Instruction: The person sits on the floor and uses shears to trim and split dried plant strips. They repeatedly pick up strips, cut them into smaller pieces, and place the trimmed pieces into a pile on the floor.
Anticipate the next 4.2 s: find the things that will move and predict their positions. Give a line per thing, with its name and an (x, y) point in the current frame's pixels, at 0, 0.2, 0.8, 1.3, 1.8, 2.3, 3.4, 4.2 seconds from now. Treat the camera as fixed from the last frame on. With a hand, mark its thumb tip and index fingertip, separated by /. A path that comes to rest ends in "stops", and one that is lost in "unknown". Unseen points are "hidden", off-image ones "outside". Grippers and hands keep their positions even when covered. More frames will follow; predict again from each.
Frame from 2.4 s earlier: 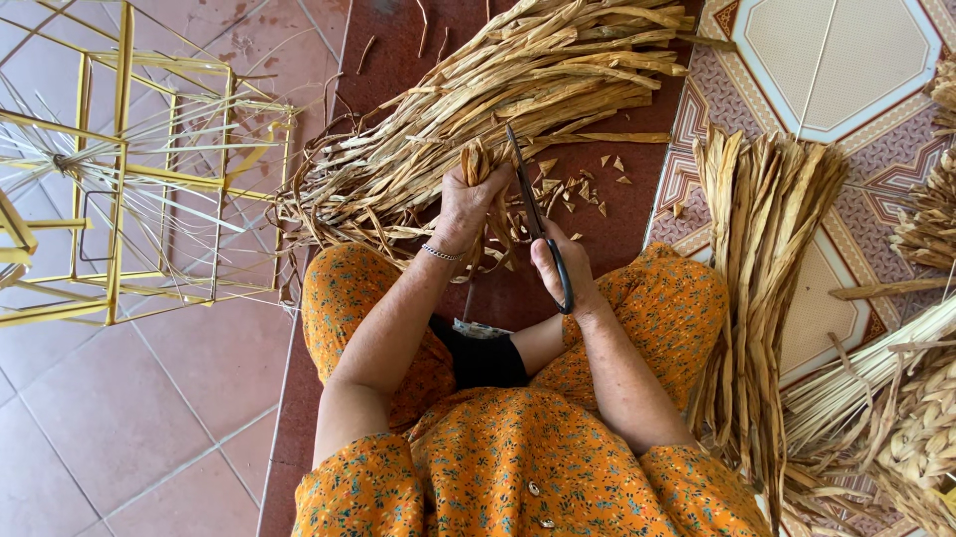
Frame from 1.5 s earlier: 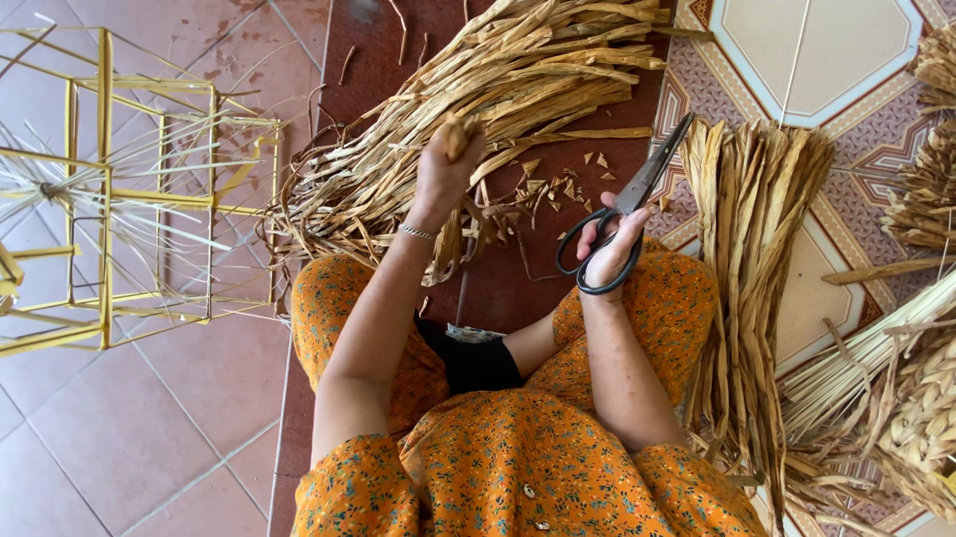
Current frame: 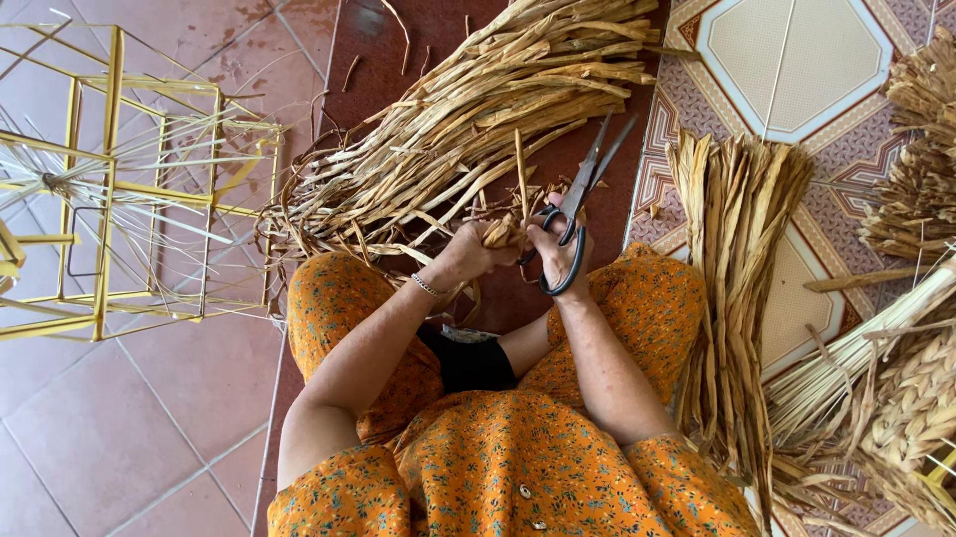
black-handled shears: (571, 206) (559, 205) (512, 230) (508, 232) (510, 237) (604, 210) (560, 208) (519, 226)
small bundle of dried plant strips: (497, 239) (471, 220) (446, 207) (449, 207) (455, 208) (464, 190) (491, 214) (460, 197)
left hand: (516, 254)/(520, 246) (498, 210)/(504, 203) (472, 186)/(473, 187) (476, 189)/(476, 192) (482, 194)/(481, 196) (495, 181)/(476, 173) (515, 195)/(518, 193) (486, 176)/(486, 175)
right hand: (535, 228)/(555, 194) (524, 234)/(539, 203) (521, 247)/(498, 231) (507, 256)/(501, 224) (511, 252)/(501, 236) (627, 213)/(583, 206) (525, 234)/(540, 205) (521, 245)/(506, 219)

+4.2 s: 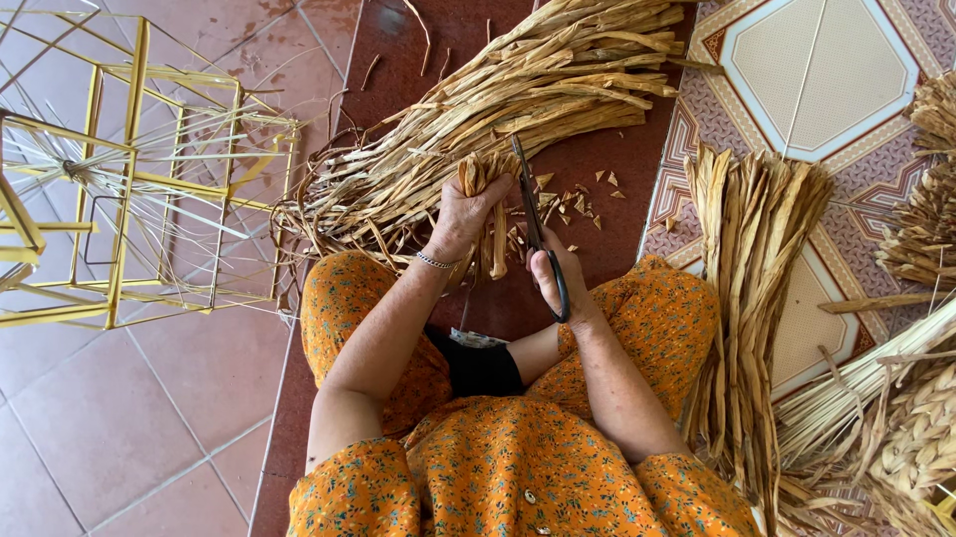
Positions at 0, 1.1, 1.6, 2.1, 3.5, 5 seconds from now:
black-handled shears: (538, 231) (622, 217) (613, 223) (596, 211) (543, 232) (550, 220)
small bundle of dried plant strips: (481, 198) (436, 202) (499, 191) (525, 249) (493, 201) (445, 187)
left hand: (508, 180)/(509, 179) (454, 147)/(457, 153) (493, 187)/(486, 187) (543, 262)/(529, 257) (525, 188)/(523, 183) (468, 95)/(474, 102)
right hand: (540, 250)/(525, 224) (646, 219)/(598, 214) (602, 217)/(588, 216) (557, 227)/(576, 204) (542, 248)/(535, 226) (380, 302)/(379, 254)

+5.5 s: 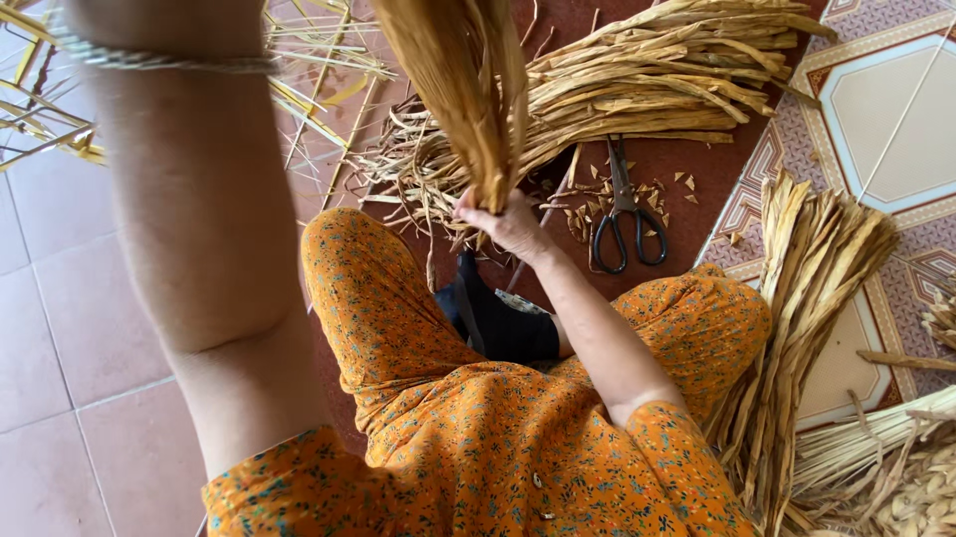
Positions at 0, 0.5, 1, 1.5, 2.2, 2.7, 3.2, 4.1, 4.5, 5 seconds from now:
black-handled shears: (624, 206) (624, 206) (624, 206) (624, 206) (624, 206) (629, 206) (684, 197) (684, 197) (655, 198) (649, 208)
small bundle of dried plant strips: (463, 82) (523, 31) (538, 139) (594, 208) (552, 164) (558, 160) (567, 166) (536, 167) (534, 159) (533, 152)
right hand: (457, 210)/(458, 210) (598, 114)/(597, 114) (736, 195)/(754, 173) (704, 213)/(699, 216) (774, 183)/(802, 165) (630, 254)/(640, 227) (590, 178)/(601, 164) (767, 179)/(769, 173) (620, 244)/(641, 227) (622, 235)/(634, 221)

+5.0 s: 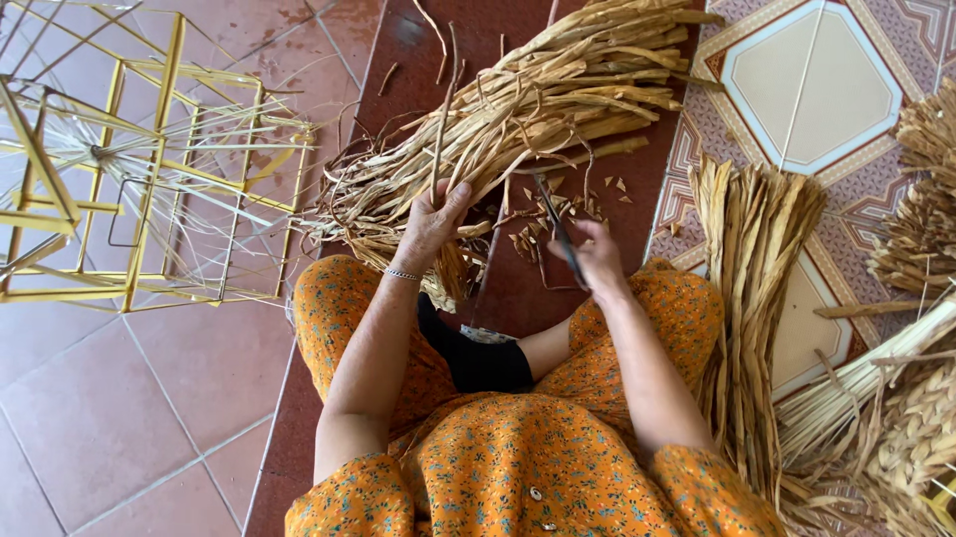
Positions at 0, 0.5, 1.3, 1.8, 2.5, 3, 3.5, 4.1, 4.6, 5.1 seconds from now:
black-handled shears: (560, 231) (587, 260) (655, 202) (628, 202) (619, 211) (620, 229) (545, 290) (536, 288) (543, 307) (523, 283)
small bundle of dried plant strips: (451, 194) (474, 201) (483, 211) (483, 221) (465, 234) (461, 209) (450, 209) (448, 210) (445, 207) (455, 214)
left hand: (467, 185)/(471, 193) (490, 202)/(485, 190) (492, 215)/(484, 195) (487, 225)/(489, 199) (492, 232)/(501, 204) (476, 205)/(476, 198) (458, 195)/(459, 208) (457, 200)/(462, 201) (462, 198)/(460, 192) (478, 210)/(475, 203)
right hand: (561, 247)/(570, 230) (585, 269)/(557, 249) (624, 215)/(649, 195) (606, 211)/(620, 212) (590, 218)/(607, 213) (621, 245)/(591, 241) (568, 286)/(526, 299) (555, 283)/(519, 294) (560, 315)/(526, 299) (530, 277)/(506, 289)

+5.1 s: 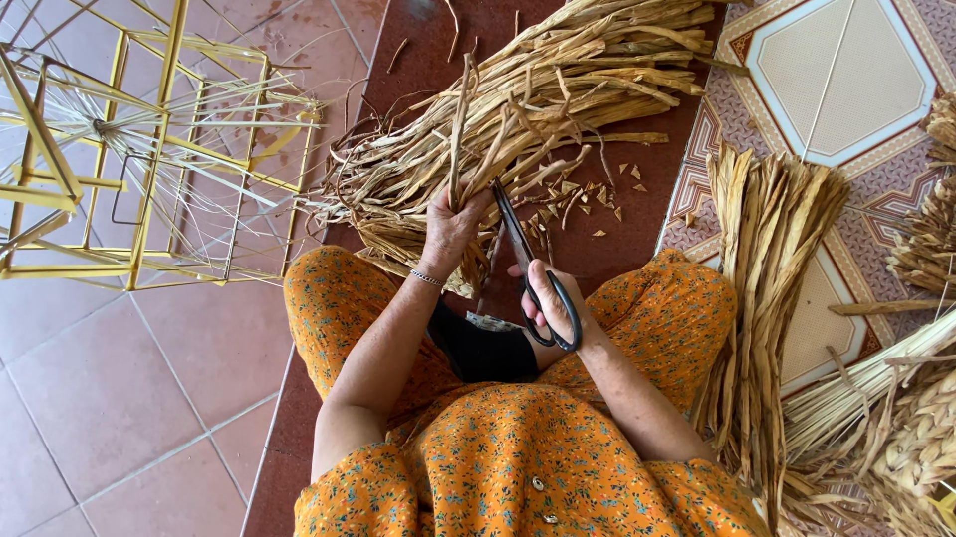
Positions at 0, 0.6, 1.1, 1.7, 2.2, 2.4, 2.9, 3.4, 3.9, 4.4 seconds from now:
black-handled shears: (530, 268) (538, 259) (548, 227) (575, 214) (600, 169) (594, 163) (629, 196) (575, 203) (581, 208) (559, 224)
small bundle of dried plant strips: (463, 197) (459, 194) (470, 201) (468, 201) (474, 217) (472, 221) (442, 200) (441, 210) (419, 210) (417, 212)
left hand: (487, 193)/(484, 186) (480, 188)/(480, 186) (487, 202)/(485, 188) (478, 194)/(487, 199) (487, 213)/(493, 212) (486, 214)/(492, 212) (460, 203)/(461, 202) (453, 210)/(461, 211) (432, 202)/(432, 207) (431, 208)/(435, 209)
right hand: (538, 263)/(513, 275) (549, 260)/(521, 274) (550, 236)/(535, 227) (577, 224)/(554, 228) (579, 199)/(628, 158) (572, 185)/(615, 168) (650, 195)/(607, 203) (606, 192)/(552, 214) (600, 204)/(558, 219) (582, 218)/(536, 234)

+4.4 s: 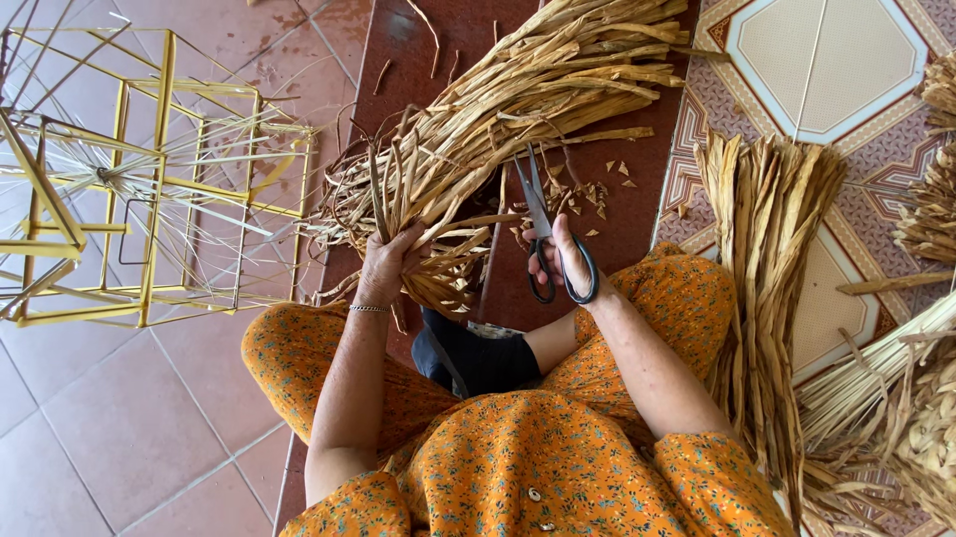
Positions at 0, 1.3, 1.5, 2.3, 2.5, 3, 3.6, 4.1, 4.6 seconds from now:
black-handled shears: (545, 228) (538, 260) (542, 240) (551, 213) (545, 221) (546, 207) stops
small bundle of dried plant strips: (403, 231) (396, 230) (396, 230) (368, 185) (416, 181) (613, 251) (675, 351) (775, 353) (753, 313)
left hand: (417, 226)/(421, 226) (408, 222)/(410, 223) (411, 224)/(413, 225) (381, 175)/(395, 179) (448, 180)/(446, 182) (594, 289)/(581, 210) (588, 224)/(609, 224) (795, 254)/(768, 219) (556, 212)/(558, 204)
right hand: (566, 221)/(525, 240) (562, 256)/(521, 262) (560, 233)/(525, 249) (543, 253)/(569, 214) (527, 270)/(552, 222) (585, 248)/(572, 229) (723, 401)/(724, 389) (806, 418)/(793, 400) (759, 414)/(733, 401)

